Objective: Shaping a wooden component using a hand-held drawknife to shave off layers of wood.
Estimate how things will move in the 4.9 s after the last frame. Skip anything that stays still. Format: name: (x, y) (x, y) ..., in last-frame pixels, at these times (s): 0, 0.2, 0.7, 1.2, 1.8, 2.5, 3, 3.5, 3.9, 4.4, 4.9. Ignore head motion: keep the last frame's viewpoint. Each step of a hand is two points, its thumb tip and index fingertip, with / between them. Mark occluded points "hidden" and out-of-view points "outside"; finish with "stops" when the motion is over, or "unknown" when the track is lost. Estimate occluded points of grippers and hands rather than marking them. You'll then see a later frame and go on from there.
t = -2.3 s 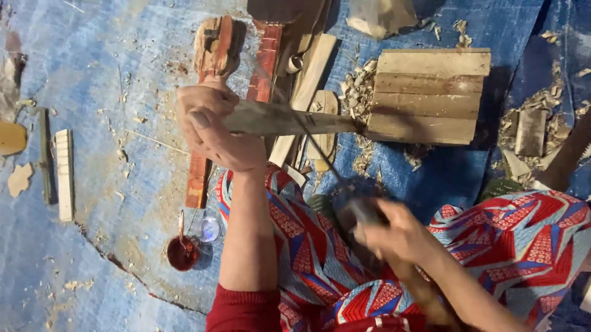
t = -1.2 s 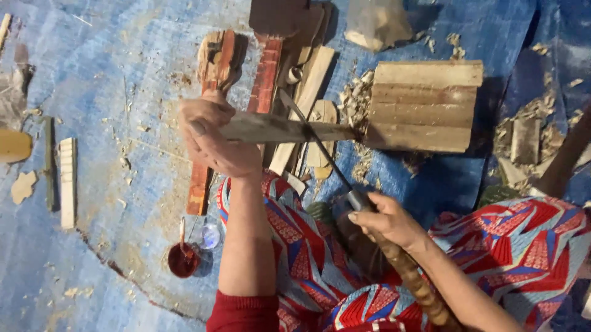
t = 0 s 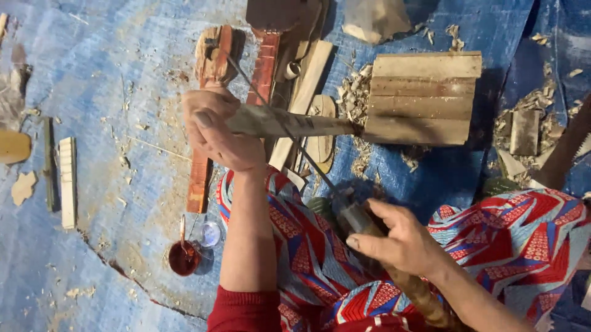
hooked knife with long wooden handle: (351, 214) (345, 198) (361, 207) (364, 206) (358, 200) (358, 208) (367, 200) (358, 207) (361, 214) (362, 214) (371, 227)
tapered pale wooden piece: (275, 122) (279, 123) (285, 136) (279, 138) (280, 138) (287, 132) stops
left hand: (195, 110)/(232, 111) (195, 109)/(232, 107) (224, 125)/(251, 123) (230, 123)/(254, 122) (226, 123)/(249, 121) (226, 118)/(256, 115) (219, 121)/(249, 118) (224, 127)/(254, 127) (227, 131)/(257, 129) (230, 130)/(261, 132) (231, 128)/(263, 124)
right hand: (352, 246)/(349, 222) (345, 224)/(346, 214) (368, 231)/(361, 228) (358, 233)/(361, 232) (354, 228)/(357, 224) (354, 239)/(358, 231) (360, 225)/(366, 220) (351, 236)/(356, 228) (356, 244)/(361, 237) (354, 242)/(364, 237) (366, 261)/(370, 250)

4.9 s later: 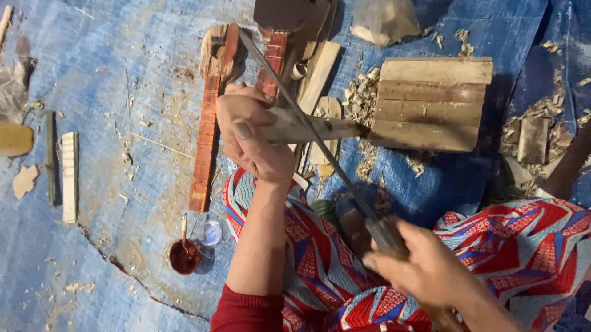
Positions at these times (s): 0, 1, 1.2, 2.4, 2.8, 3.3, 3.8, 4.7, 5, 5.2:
hooked knife with long wooden handle: (377, 227) (372, 213) (370, 214) (377, 206) (386, 233) (366, 205) (369, 208) (394, 246) (376, 216) (370, 209)
left hand: (235, 125)/(268, 120) (247, 133)/(280, 132) (243, 135)/(279, 133) (242, 130)/(274, 133) (242, 136)/(275, 132) (242, 129)/(273, 130) (247, 132)/(278, 132) (245, 137)/(279, 137) (243, 136)/(276, 137) (247, 131)/(278, 133)
right hand: (372, 262)/(375, 250) (368, 244)/(372, 239) (370, 246)/(372, 241) (369, 229)/(376, 227) (380, 271)/(382, 255) (361, 239)/(370, 234) (369, 241)/(371, 237) (387, 283)/(388, 266) (370, 247)/(374, 242) (369, 245)/(372, 241)

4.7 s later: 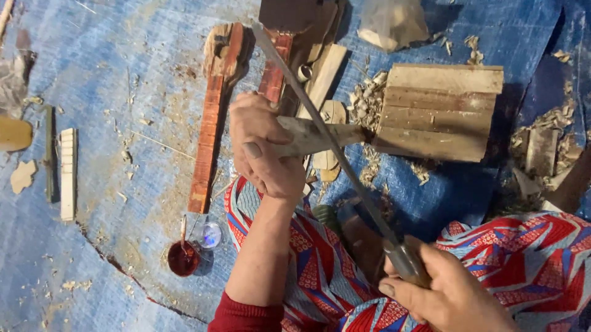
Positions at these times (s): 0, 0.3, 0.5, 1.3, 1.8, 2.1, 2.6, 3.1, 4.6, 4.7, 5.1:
hooked knife with long wooden handle: (397, 252) (380, 220) (373, 213) (394, 239) (391, 223) (379, 214) (376, 213) (388, 231) (385, 207) (389, 206) (401, 209)
tapered pale wooden piece: (301, 136) (300, 138) (296, 138) (301, 136) (307, 139) (305, 141) (307, 143) (305, 140) (334, 148) (344, 143) (355, 144)
left hand: (251, 141)/(285, 141) (249, 140)/(283, 142) (253, 135)/(284, 137) (245, 140)/(284, 140) (262, 142)/(297, 142) (259, 139)/(292, 143) (265, 139)/(295, 143) (254, 138)/(287, 141) (298, 110)/(317, 108) (315, 98)/(327, 83) unknown
right hand: (390, 289)/(391, 272) (373, 252)/(377, 247) (372, 250)/(375, 245) (387, 276)/(390, 262) (384, 258)/(386, 253) (370, 242)/(377, 237) (370, 244)/(380, 241) (380, 267)/(386, 259) (382, 235)/(381, 231) (386, 232)/(388, 234) (394, 231)/(396, 231)

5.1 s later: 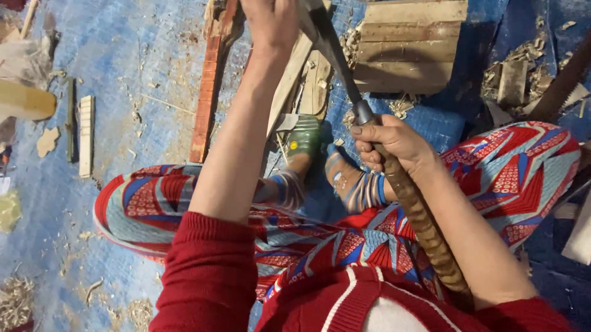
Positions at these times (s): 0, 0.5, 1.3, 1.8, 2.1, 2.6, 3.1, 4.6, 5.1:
hooked knife with long wooden handle: (363, 112) (371, 117) (366, 105) (341, 95) (354, 101) (352, 106) (351, 111) (356, 123) (359, 132)
tapered pale wooden piece: (308, 29) (326, 44) (312, 38) (290, 11) outside (306, 13) (294, 24) (285, 21) (281, 27)
right hand: (357, 132)/(361, 136) (366, 136)/(372, 141) (358, 119)/(359, 111) (322, 108)/(339, 94) (344, 120)/(344, 111) (336, 112)/(345, 115) (334, 118)/(346, 122) (342, 133)/(350, 136) (341, 140)/(349, 137)

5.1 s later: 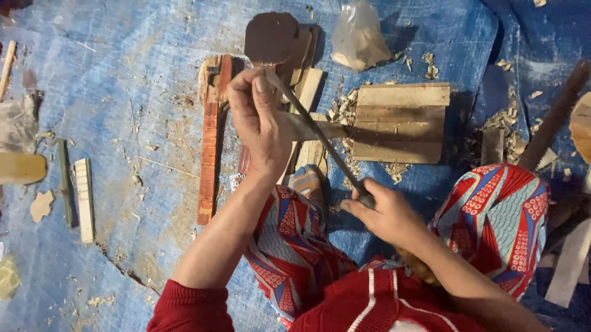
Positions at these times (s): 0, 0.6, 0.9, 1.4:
hooked knife with long wooden handle: (363, 194) (368, 200) (360, 188) (373, 212)
right hand: (346, 203)/(353, 197) (348, 213)/(358, 209) (351, 199)/(354, 198) (351, 218)/(360, 213)

